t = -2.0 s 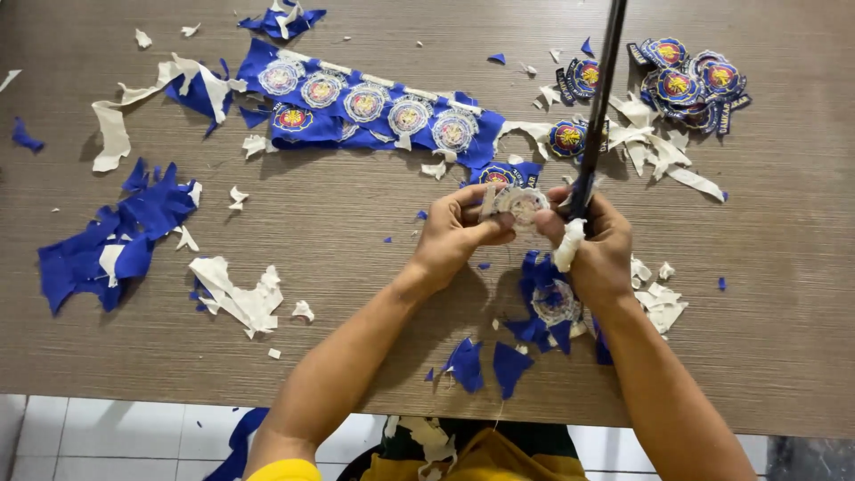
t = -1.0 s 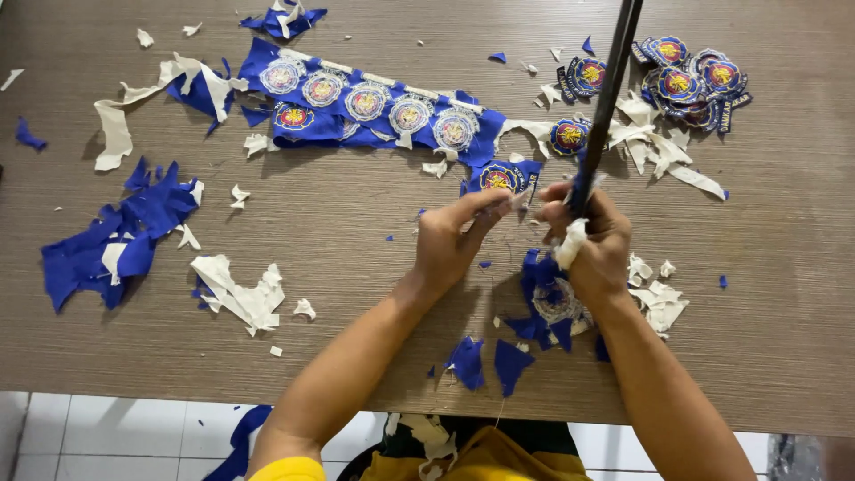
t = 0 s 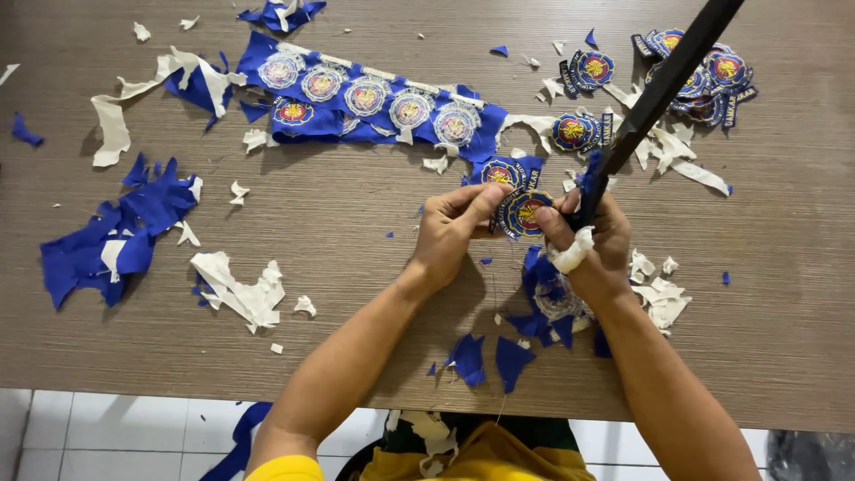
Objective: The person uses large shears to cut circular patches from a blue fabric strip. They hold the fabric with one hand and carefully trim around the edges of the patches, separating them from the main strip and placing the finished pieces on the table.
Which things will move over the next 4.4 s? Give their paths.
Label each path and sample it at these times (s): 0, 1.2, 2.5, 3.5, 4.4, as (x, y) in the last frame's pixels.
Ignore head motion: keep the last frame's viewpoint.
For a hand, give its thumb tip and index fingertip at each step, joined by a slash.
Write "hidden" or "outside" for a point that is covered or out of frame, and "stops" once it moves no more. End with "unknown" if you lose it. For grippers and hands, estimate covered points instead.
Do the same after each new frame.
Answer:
large black shears: (605, 163) (620, 154) (606, 145) (532, 176) (543, 167)
trimmed round embroidered patch: (524, 214) (537, 205) (478, 167) (421, 133) (436, 133)
left hand: (498, 188)/(506, 183) (528, 244)/(505, 152) (476, 173)/(467, 161) (415, 144)/(406, 137) (422, 159)/(418, 145)
right hand: (540, 209)/(562, 211) (557, 193)/(574, 195) (567, 193)/(572, 202) (553, 244)/(571, 228) (548, 238)/(578, 230)

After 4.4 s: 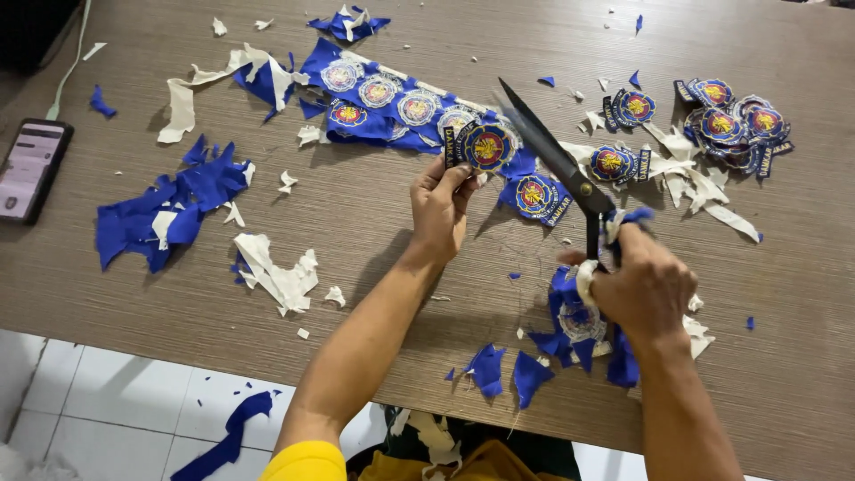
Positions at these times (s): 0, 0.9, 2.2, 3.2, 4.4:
large black shears: (585, 190) (579, 193) (564, 203) (556, 203) (582, 188)
trimmed round embroidered patch: (485, 147) (465, 137) (462, 138) (461, 138) (488, 156)
left hand: (468, 170)/(466, 156) (455, 154)/(453, 148) (464, 158)/(464, 154) (464, 159)/(464, 155) (477, 167)/(477, 164)
right hand: (582, 258)/(613, 254) (569, 244)/(617, 248) (561, 254)/(611, 263) (584, 274)/(602, 244) (569, 257)/(586, 264)

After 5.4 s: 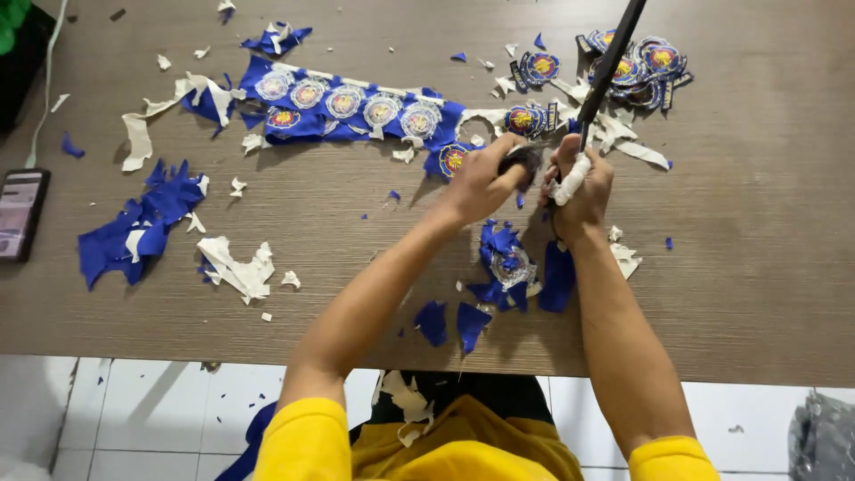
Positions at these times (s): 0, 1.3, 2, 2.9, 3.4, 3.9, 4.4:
large black shears: (589, 110) (660, 117) (647, 123) (621, 113) (601, 106) (518, 129) (521, 136)
trimmed round embroidered patch: (524, 163) (573, 91) stops
embroidered patch on blue fabric piece: (509, 263) (509, 263) (509, 263) (506, 205) (449, 193) (456, 190) (483, 215)
left hand: (524, 170)/(531, 156) (523, 69)/(515, 38) (470, 223)/(470, 206) (495, 213)/(492, 193) (447, 188)/(432, 160) (445, 181)/(425, 148) (467, 215)/(473, 197)
right hand: (572, 131)/(551, 161) (625, 126)/(598, 149) (628, 125)/(594, 144) (604, 121)/(573, 144) (577, 128)/(557, 151) (478, 189)/(497, 186) (486, 194)/(505, 184)

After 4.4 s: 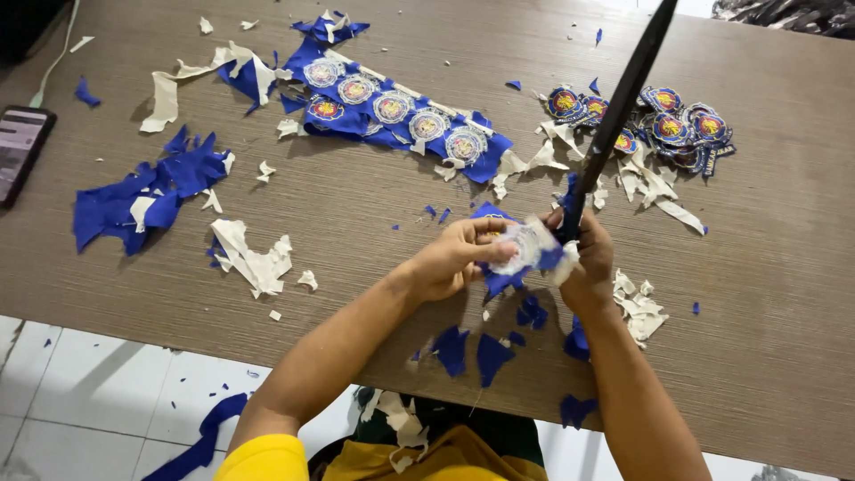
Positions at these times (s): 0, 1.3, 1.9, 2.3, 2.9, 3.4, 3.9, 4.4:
large black shears: (585, 180) (536, 196) (481, 214) (484, 244) (497, 238) (496, 236) (497, 243) (491, 243)
embroidered patch on blue fabric piece: (518, 249) (451, 154) (440, 133) (397, 113) (443, 152) (450, 154) (458, 171) (441, 163)
left hand: (514, 249)/(518, 230) (438, 165)/(430, 161) (417, 160)/(412, 153) (394, 147)/(389, 149) (439, 179)/(437, 166) (457, 191)/(453, 176) (462, 203)/(458, 180) (448, 192)/(444, 179)
right hand: (538, 231)/(557, 224) (541, 253)/(509, 258) (514, 261)/(486, 286) (546, 310)/(550, 326) (521, 305)/(524, 315) (519, 308)/(516, 317) (521, 310)/(507, 317) (512, 312)/(520, 324)

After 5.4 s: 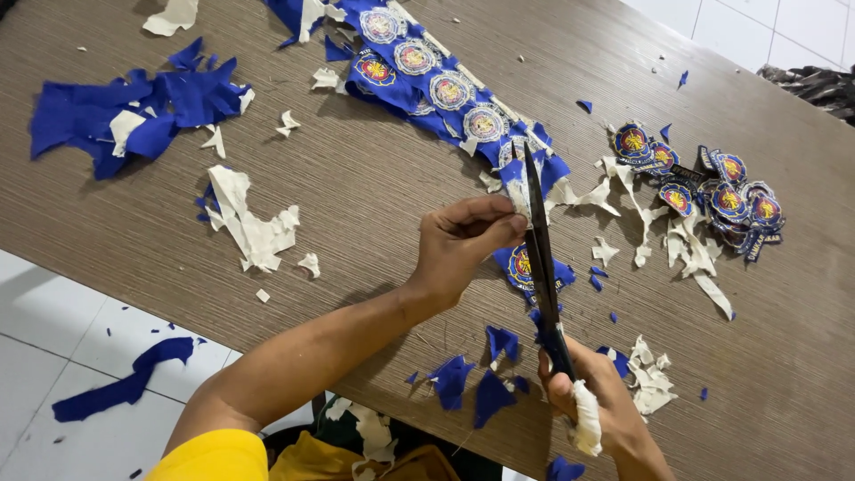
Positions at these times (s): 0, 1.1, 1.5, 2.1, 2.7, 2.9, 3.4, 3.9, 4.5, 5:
large black shears: (545, 294) (546, 297) (544, 295) (535, 293) (539, 288) (538, 289) (543, 282) (538, 294) (529, 305) (540, 299)
embroidered patch on blue fabric piece: (521, 190) (525, 193) (525, 186) (513, 155) (528, 164) (526, 172) (522, 169) (537, 165) (496, 189) (493, 219)
left hand: (517, 227)/(515, 209) (513, 224)/(514, 207) (512, 220)/(517, 206) (477, 172)/(476, 170) (479, 172)/(484, 170) (484, 175)/(490, 155) (497, 179)/(499, 153) (485, 175)/(495, 150) (467, 147)/(487, 163) (472, 167)/(477, 175)
right hand: (555, 378)/(545, 384) (545, 376)/(544, 386) (543, 374)/(546, 387) (548, 368)/(534, 373) (544, 366)/(555, 381) (546, 370)/(555, 384) (558, 370)/(552, 379) (552, 371)/(549, 383) (533, 381)/(549, 383) (540, 370)/(563, 374)

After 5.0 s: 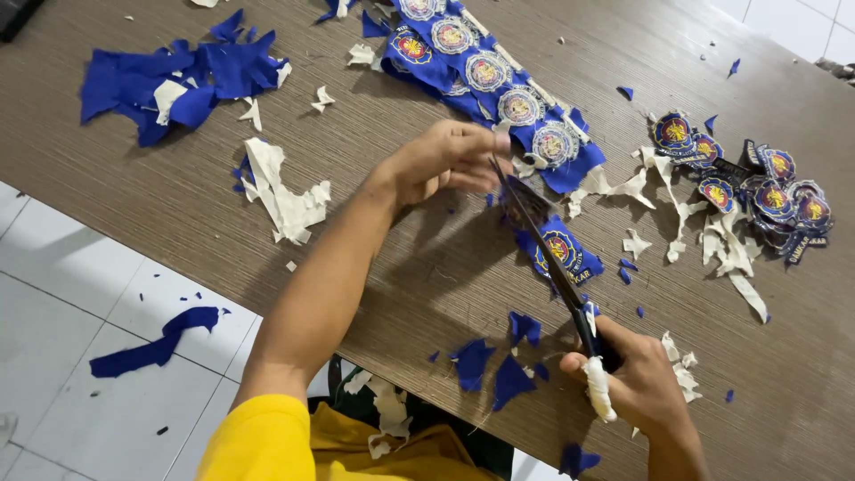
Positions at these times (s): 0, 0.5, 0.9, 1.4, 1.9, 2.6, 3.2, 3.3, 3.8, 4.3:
large black shears: (566, 287) (640, 254) (649, 250) (655, 253) (660, 247) (683, 259) (657, 265) (653, 266) (710, 261) (620, 306)
embroidered patch on blue fabric piece: (525, 203) (544, 202) (579, 176) (595, 227) (585, 224) (616, 254) (585, 275) (579, 277) (567, 251) (563, 245)
left hand: (507, 148)/(511, 158) (543, 228)/(546, 169) (547, 192)/(577, 165) (600, 275)/(603, 229) (589, 283)/(577, 235) (604, 288)/(624, 262) (590, 310)/(603, 276) (584, 308)/(595, 283) (588, 284)/(585, 257) (578, 273)/(576, 254)
right hand: (562, 357)/(585, 363) (609, 311)/(602, 320) (615, 311)/(598, 318) (615, 295)/(610, 305) (618, 291)/(612, 306) (607, 298)/(625, 294) (595, 308)/(614, 302) (599, 307)/(612, 300) (635, 295)/(649, 294) (610, 398)/(581, 395)

